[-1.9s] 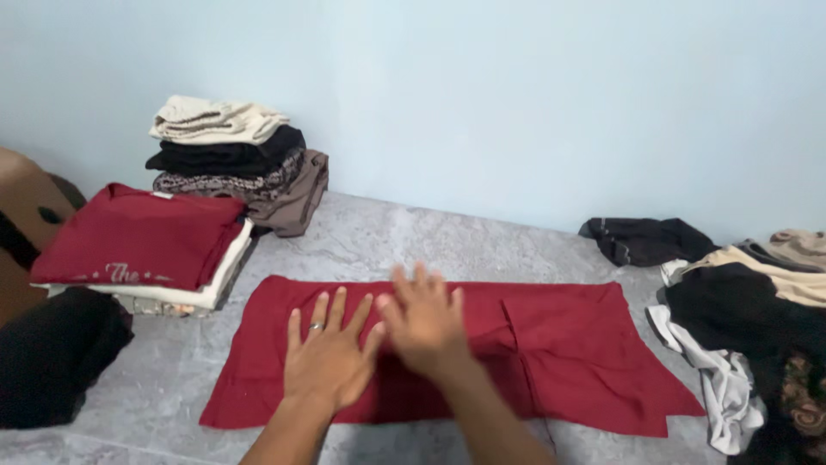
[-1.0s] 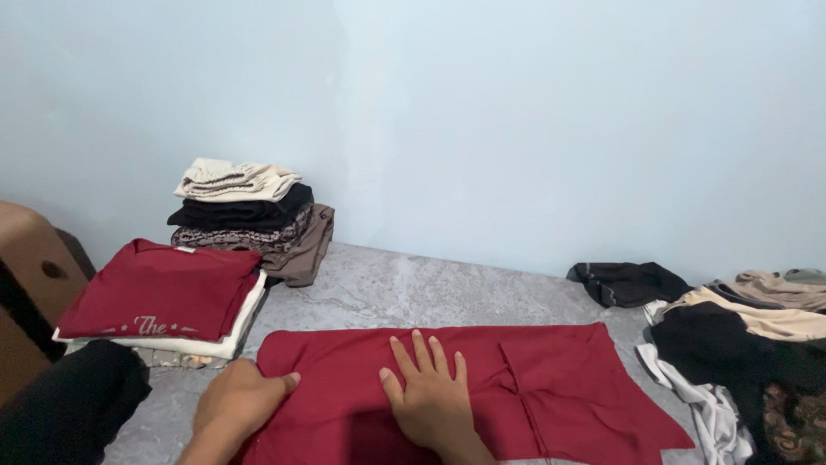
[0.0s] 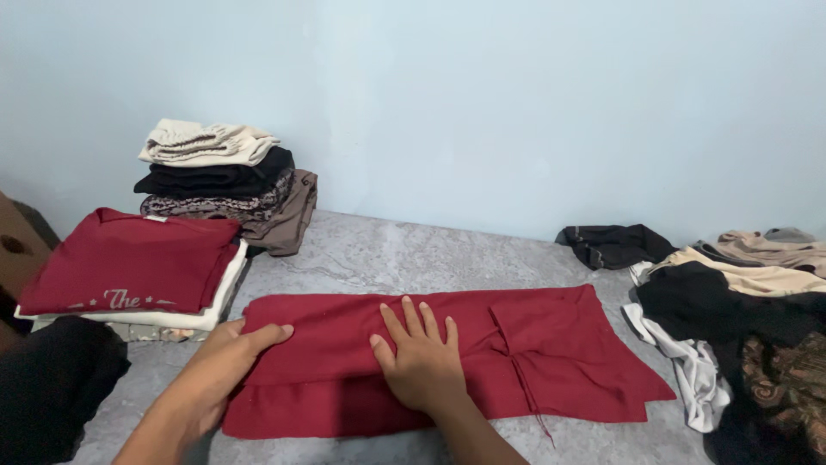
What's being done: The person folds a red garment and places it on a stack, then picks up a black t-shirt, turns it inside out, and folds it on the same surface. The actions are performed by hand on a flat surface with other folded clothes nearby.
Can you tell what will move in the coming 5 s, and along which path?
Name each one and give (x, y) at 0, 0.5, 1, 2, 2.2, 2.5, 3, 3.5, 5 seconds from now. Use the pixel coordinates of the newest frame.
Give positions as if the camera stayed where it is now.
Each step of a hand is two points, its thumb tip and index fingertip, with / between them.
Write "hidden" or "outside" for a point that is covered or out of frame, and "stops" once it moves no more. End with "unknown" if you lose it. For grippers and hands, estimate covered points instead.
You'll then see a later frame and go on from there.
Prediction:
plain dark red shirt: (436, 360) (440, 360) (451, 362) (500, 358) (508, 360) (502, 358) (497, 364) (504, 357) (495, 360)
left hand: (288, 325)/(297, 332) (256, 343)/(272, 327) (259, 329)/(280, 325) (400, 325)/(386, 322) (377, 316)/(377, 307) (360, 345)/(373, 313) (384, 325)/(416, 307) (415, 290)/(415, 277) (387, 341)/(360, 288)
right hand: (377, 344)/(388, 306) (372, 346)/(381, 303) (283, 343)/(295, 308) (405, 303)/(397, 309) (415, 284)/(399, 301) (416, 297)/(437, 290) (402, 382)/(425, 373) (436, 383)/(462, 407) (373, 309)/(378, 262)

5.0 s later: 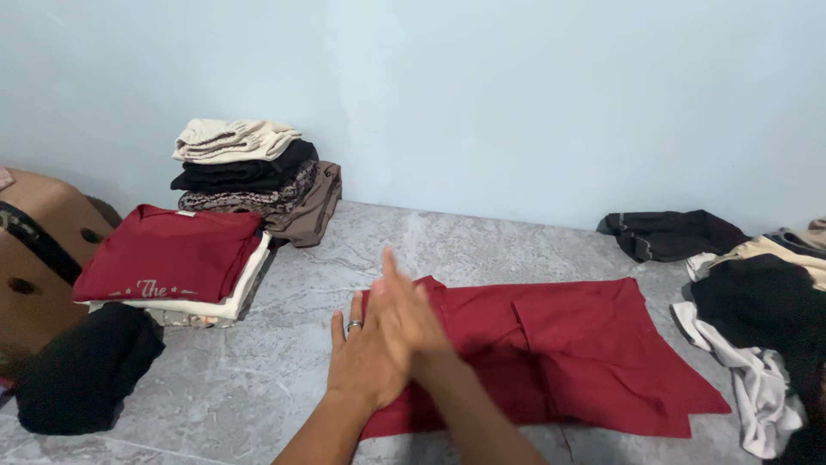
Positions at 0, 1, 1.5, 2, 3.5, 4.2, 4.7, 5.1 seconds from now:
plain dark red shirt: (523, 357) (537, 352) (581, 353) (589, 357) (573, 339) (557, 347) (571, 345) (556, 313)
left hand: (403, 334)/(376, 279) (423, 292)/(430, 302) (533, 299)/(498, 283) (556, 350)/(522, 302) (617, 307)/(579, 296) (606, 380)/(575, 320) (558, 361)/(514, 331) (542, 327)/(512, 314)
right hand: (382, 303)/(390, 253) (447, 287)/(434, 273) (528, 290)/(504, 300) (552, 298)/(565, 290) (598, 262)/(564, 303) (560, 282)/(577, 256) (505, 313)/(557, 282) (529, 264)/(539, 268)

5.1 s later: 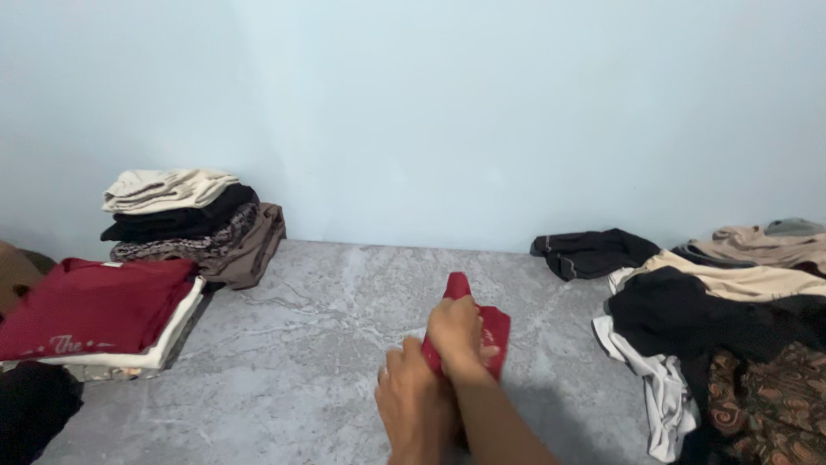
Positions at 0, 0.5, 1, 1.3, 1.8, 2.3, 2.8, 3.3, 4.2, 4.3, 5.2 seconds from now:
plain dark red shirt: (470, 346) (411, 363) (391, 383) (394, 378) (403, 381) (394, 383) (388, 383) (398, 389) (397, 379) (401, 375) (359, 402)
left hand: (450, 362)/(423, 352) (378, 437)/(404, 400) (338, 390)/(342, 369) (390, 390)/(370, 341) (355, 353)/(331, 346) (321, 364)/(308, 362) (361, 349)/(350, 328) (367, 358)/(350, 334) (312, 361)/(289, 358) (328, 359)/(292, 364) (266, 402)/(296, 380)
right hand: (446, 300)/(460, 302) (458, 338)/(474, 339) (430, 321)/(440, 299) (385, 366)/(389, 331) (454, 338)/(484, 324) (449, 339)/(462, 350) (408, 329)/(421, 313) (421, 352)/(440, 326) (502, 338)/(482, 343) (490, 347)/(478, 357) (419, 396)/(399, 380)

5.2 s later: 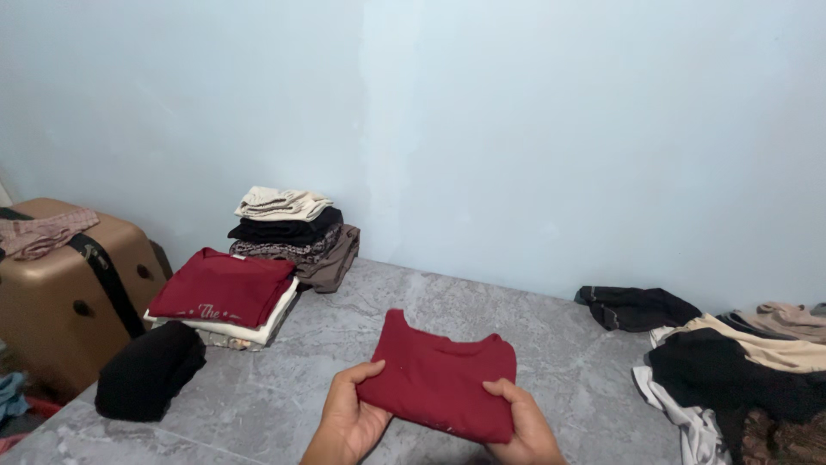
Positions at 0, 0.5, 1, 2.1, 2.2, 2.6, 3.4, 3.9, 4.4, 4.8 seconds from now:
plain dark red shirt: (441, 380) (384, 364) (218, 274) (220, 299) (220, 297) (239, 285) stops
black t-shirt: (716, 372) (716, 372) (716, 372) (716, 372) (716, 372) (716, 372) (716, 372) (799, 393) (825, 398) (765, 356)
left hand: (379, 361)/(397, 352) (320, 340)/(334, 329) (153, 261)/(173, 252) (189, 274)/(198, 265) (178, 267)/(199, 264) (172, 238)/(181, 246) (587, 403)/(570, 381) (732, 414)/(712, 386) (745, 385)/(749, 383) (663, 278)/(659, 259)
right hand: (489, 385)/(470, 372) (427, 366)/(407, 353) (268, 261)/(252, 263) (241, 285)/(256, 265) (250, 283)/(264, 264) (285, 273)/(279, 267) (622, 383)/(611, 384) (795, 416)/(812, 396) (753, 347)/(748, 330) outside

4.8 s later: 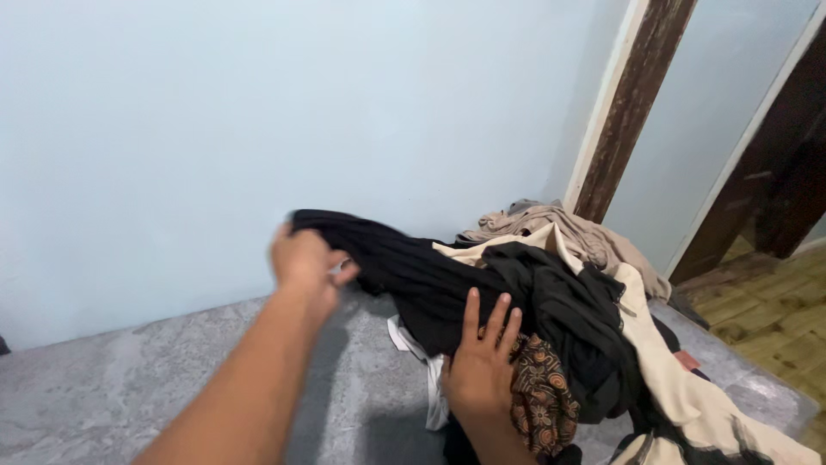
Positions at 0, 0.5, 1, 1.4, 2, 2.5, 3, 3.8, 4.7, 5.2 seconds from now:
black t-shirt: (410, 274) (423, 297) (436, 243) (363, 225) (133, 325) (62, 406) (31, 384) (41, 420) (33, 364) outside
left hand: (314, 235)/(312, 216) (354, 254)/(352, 235) (427, 245)/(430, 239) (266, 171)/(295, 163) outside outside outside (56, 301)/(89, 268) outside outside
right hand: (447, 362)/(476, 286) (472, 301)/(476, 282) (446, 278)/(472, 231) (421, 277)/(447, 280) (273, 238)/(348, 210) (160, 393)/(156, 340) (142, 279)/(154, 318) (136, 302)/(144, 208) (164, 258)/(180, 240) (146, 163)/(129, 164)

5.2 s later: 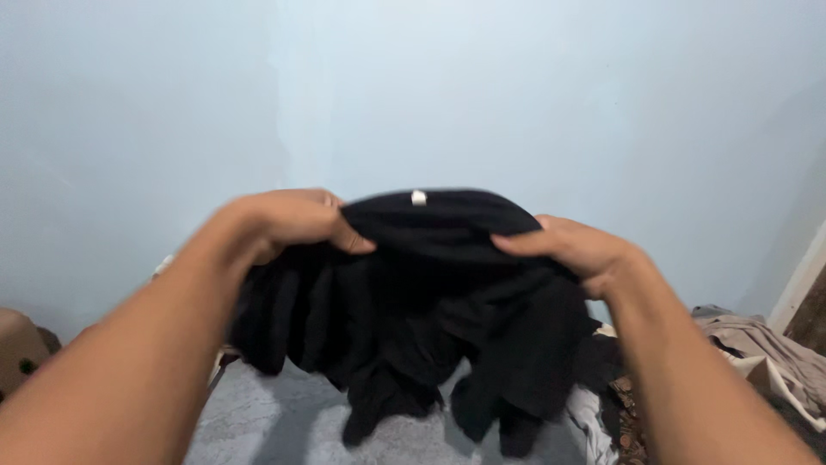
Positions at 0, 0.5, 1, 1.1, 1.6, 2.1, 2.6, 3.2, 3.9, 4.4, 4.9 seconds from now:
black t-shirt: (413, 304) (422, 222) (438, 425) (430, 442) (431, 431) (427, 413) (422, 404) (417, 409) (423, 410) (426, 405) (417, 409)
left hand: (368, 251)/(368, 253) (346, 140)/(356, 112) (366, 413)/(374, 400) (384, 427)/(386, 424) outside/(400, 455) (399, 450)/(394, 435) (398, 429)/(395, 419) outside/(394, 452) (384, 449)/(368, 449) (350, 452)/(341, 415) outside/(380, 413)
right hand: (503, 244)/(486, 243) (561, 184)/(538, 146) (481, 399)/(484, 395) (477, 414)/(476, 407) outside/(437, 443) (431, 446)/(442, 419) (443, 425)/(440, 413) outside/(425, 456) outside/(432, 464) (446, 449)/(450, 442) (442, 445)/(437, 437)

